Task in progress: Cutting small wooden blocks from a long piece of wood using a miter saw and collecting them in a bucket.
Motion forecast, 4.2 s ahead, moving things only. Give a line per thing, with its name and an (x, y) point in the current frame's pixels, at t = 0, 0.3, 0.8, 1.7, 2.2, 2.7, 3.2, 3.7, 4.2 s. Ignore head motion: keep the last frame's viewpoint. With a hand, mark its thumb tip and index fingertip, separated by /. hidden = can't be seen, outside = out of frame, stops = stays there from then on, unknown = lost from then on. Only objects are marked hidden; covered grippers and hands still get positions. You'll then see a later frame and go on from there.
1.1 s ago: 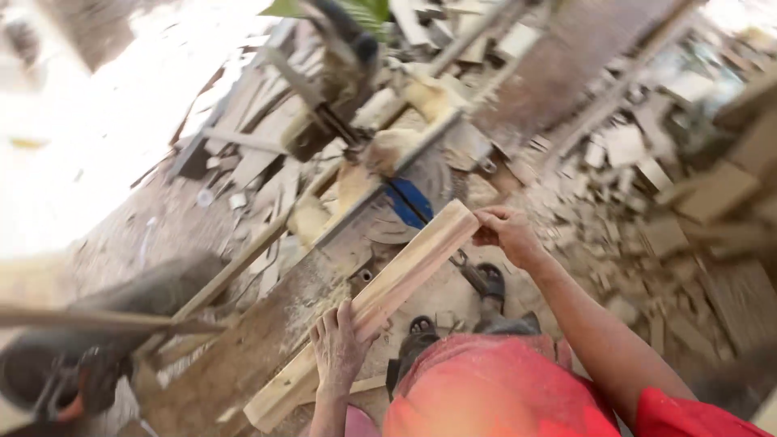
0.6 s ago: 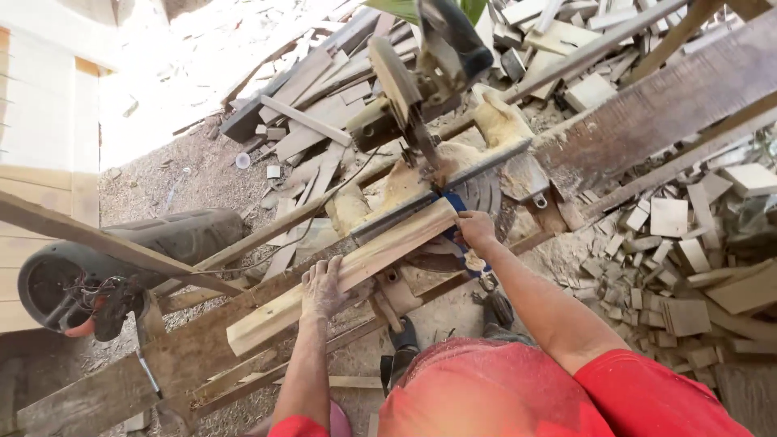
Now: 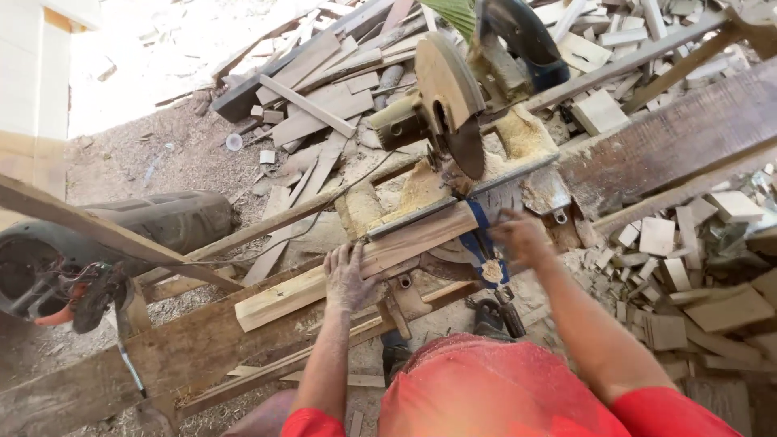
long wooden plank: (358, 265) (365, 261) (355, 265) (357, 254) (358, 255) (367, 257) (374, 263) (373, 266) (388, 250)
miter saw head with handle: (467, 87) (467, 87) (468, 101) (493, 183) (501, 191) (484, 133) (495, 68) stops
left hand: (386, 280)/(362, 242) (387, 269)/(367, 240) (395, 269)/(362, 235) (394, 260)/(365, 230) (395, 261)/(367, 229) (394, 265)/(370, 234) (335, 298)/(322, 262) (338, 298)/(328, 266) (350, 287)/(346, 250)
right hand: (516, 215)/(511, 207) (619, 42)/(604, 38) (495, 40)/(500, 14) (562, 232)/(591, 223) (565, 246)/(598, 236) (565, 113)/(561, 80) (503, 195)/(512, 195) (475, 210)/(488, 205) (531, 193)/(533, 190)

